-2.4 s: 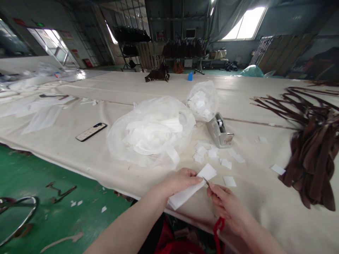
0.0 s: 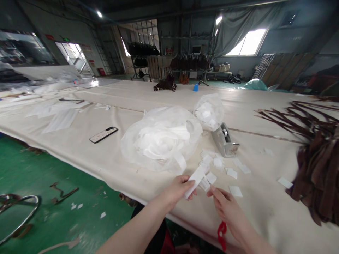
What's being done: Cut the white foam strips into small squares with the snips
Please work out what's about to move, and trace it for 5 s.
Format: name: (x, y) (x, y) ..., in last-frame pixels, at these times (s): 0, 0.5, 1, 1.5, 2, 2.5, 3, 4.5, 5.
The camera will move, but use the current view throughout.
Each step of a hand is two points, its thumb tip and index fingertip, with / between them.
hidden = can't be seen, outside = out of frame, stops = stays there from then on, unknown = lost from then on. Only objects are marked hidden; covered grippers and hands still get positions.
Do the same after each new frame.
white foam strip: (195, 179) (195, 179) (200, 185) (202, 184) (199, 187) (196, 197) (197, 183) (197, 180) (198, 180)
snips with red ribbon: (213, 191) (207, 193) (209, 194) (209, 193) (206, 189) (206, 184) hidden (204, 190) (205, 190)
left hand: (198, 181)/(195, 187) (196, 181)/(195, 184) (202, 184)/(199, 191) (206, 184)/(201, 190) (206, 186)/(200, 191) (204, 191)/(199, 197) (197, 185)/(194, 189) (201, 180)/(198, 185) (201, 183)/(198, 186)
right hand: (209, 186)/(208, 197) (206, 188)/(204, 201) (207, 189)/(205, 201) (207, 188)/(208, 202) (204, 185)/(208, 199) (201, 183)/(206, 193) unknown

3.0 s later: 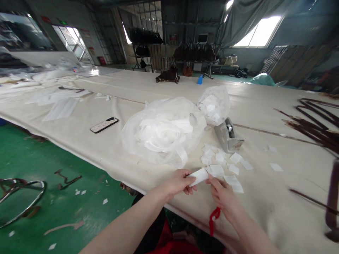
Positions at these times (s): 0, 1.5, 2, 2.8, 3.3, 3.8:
white foam strip: (198, 177) (199, 174) (199, 174) (195, 179) (198, 166) hidden
snips with red ribbon: hidden (205, 184) (206, 184) (203, 181) (257, 201) outside
pile of white foam squares: (218, 162) (218, 162) (218, 162) (218, 162) (218, 162) (276, 178)
left hand: (199, 179)/(195, 182) (203, 174)/(199, 179) (203, 177)/(199, 180) (199, 183)/(197, 185) (195, 173)/(194, 165) (238, 206)/(238, 177)

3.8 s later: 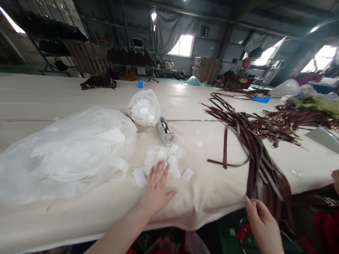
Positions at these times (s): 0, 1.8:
snips with red ribbon: (252, 205) (183, 151)
left hand: (174, 190)/(169, 167) (155, 146)/(157, 142)
right hand: (246, 200)/(248, 211) (179, 151)/(179, 150)

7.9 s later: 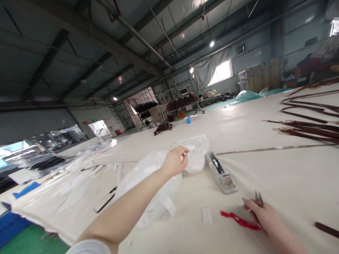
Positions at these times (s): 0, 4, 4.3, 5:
left hand: (185, 162)/(189, 158) (174, 192)/(173, 170) (157, 203)/(157, 202) (159, 176)/(164, 172)

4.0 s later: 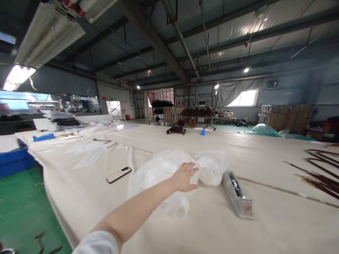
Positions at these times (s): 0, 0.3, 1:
left hand: (197, 192)/(199, 172) (177, 195)/(176, 195) (175, 172)/(179, 171)

